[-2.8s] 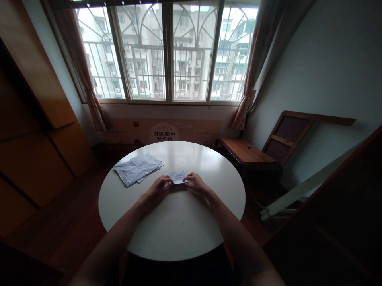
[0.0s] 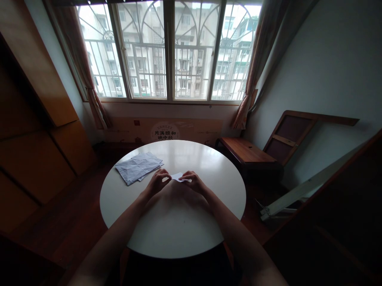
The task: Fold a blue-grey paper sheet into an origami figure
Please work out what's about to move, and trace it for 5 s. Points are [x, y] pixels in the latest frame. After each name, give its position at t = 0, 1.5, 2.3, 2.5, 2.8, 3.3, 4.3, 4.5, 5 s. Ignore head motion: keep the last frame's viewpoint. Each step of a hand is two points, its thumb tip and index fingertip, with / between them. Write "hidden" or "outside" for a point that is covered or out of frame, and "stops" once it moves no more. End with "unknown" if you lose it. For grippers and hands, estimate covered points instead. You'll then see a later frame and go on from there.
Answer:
left hand: [171, 179]/[172, 181] [175, 185]/[175, 185] [174, 185]/[175, 182] [174, 186]/[175, 182] [174, 186]/[175, 182] [175, 187]/[175, 182] [173, 182]/[178, 177] stops

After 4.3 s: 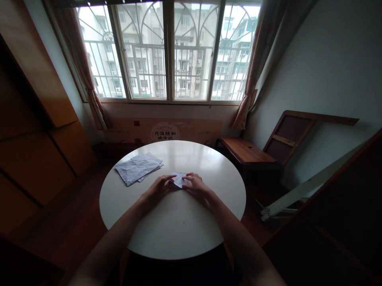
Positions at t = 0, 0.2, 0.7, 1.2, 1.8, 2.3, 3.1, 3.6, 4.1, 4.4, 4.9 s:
folded blue-grey paper sheet: [179, 180] [179, 180] [176, 181] [181, 173] [178, 175] [177, 174] [177, 179] stops
left hand: [173, 182]/[178, 177] [173, 184]/[175, 184] [174, 183]/[177, 178] [176, 188]/[180, 182] [172, 184]/[174, 181] [176, 188]/[179, 183] [175, 187]/[176, 183] [176, 188]/[177, 184] [176, 189]/[177, 186] stops
right hand: [182, 186]/[182, 178] [181, 184]/[181, 177] [181, 184]/[177, 181] [188, 176]/[192, 160] [191, 176]/[189, 177] [183, 180]/[185, 170] [183, 181]/[183, 177] stops

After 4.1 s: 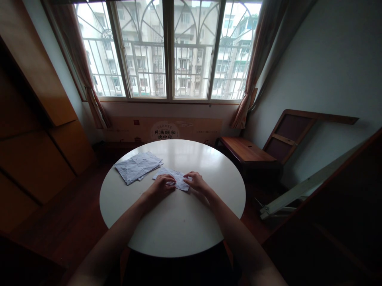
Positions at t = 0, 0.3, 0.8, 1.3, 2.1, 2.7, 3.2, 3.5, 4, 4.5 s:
right hand: [184, 180]/[183, 178] [184, 180]/[183, 178] [184, 180]/[183, 178] [187, 184]/[181, 182] [189, 177]/[188, 171] [191, 177]/[190, 177] [183, 179]/[181, 176] [178, 186]/[175, 183] [185, 179]/[184, 182] [191, 174]/[190, 170]

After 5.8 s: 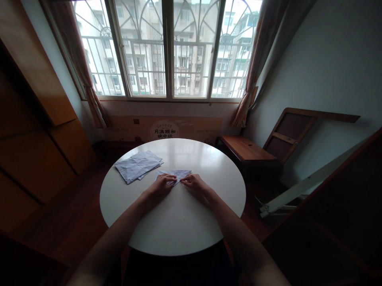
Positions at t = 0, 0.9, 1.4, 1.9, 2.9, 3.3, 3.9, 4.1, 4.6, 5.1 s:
right hand: [182, 182]/[180, 181] [188, 176]/[190, 172] [180, 182]/[177, 181] [188, 176]/[189, 175] [190, 176]/[189, 175] [182, 180]/[179, 178] [187, 176]/[187, 178] [190, 175]/[190, 179] [183, 180]/[180, 179] [189, 176]/[189, 181]

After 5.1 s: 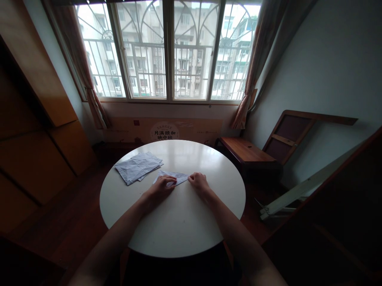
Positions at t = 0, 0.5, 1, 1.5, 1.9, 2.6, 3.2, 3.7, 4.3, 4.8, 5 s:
folded blue-grey paper sheet: [177, 177] [176, 177] [177, 177] [177, 177] [177, 177] [174, 176] [173, 175] [171, 170] [173, 174] [177, 180] [178, 180]
left hand: [175, 186]/[178, 183] [174, 186]/[177, 183] [174, 186]/[177, 183] [174, 186]/[177, 183] [174, 186]/[178, 183] [171, 185]/[177, 179] [173, 185]/[177, 179] [170, 176]/[172, 176] [165, 173]/[162, 165] [169, 180]/[171, 178] [175, 185]/[176, 183]
right hand: [189, 177]/[189, 183] [184, 180]/[183, 178] [187, 178]/[187, 180] [190, 176]/[189, 175] [184, 180]/[183, 180] [184, 182]/[184, 175] [184, 185]/[179, 178] [182, 178]/[182, 166] [184, 177]/[184, 164] [188, 179]/[184, 179] [187, 179]/[184, 179]

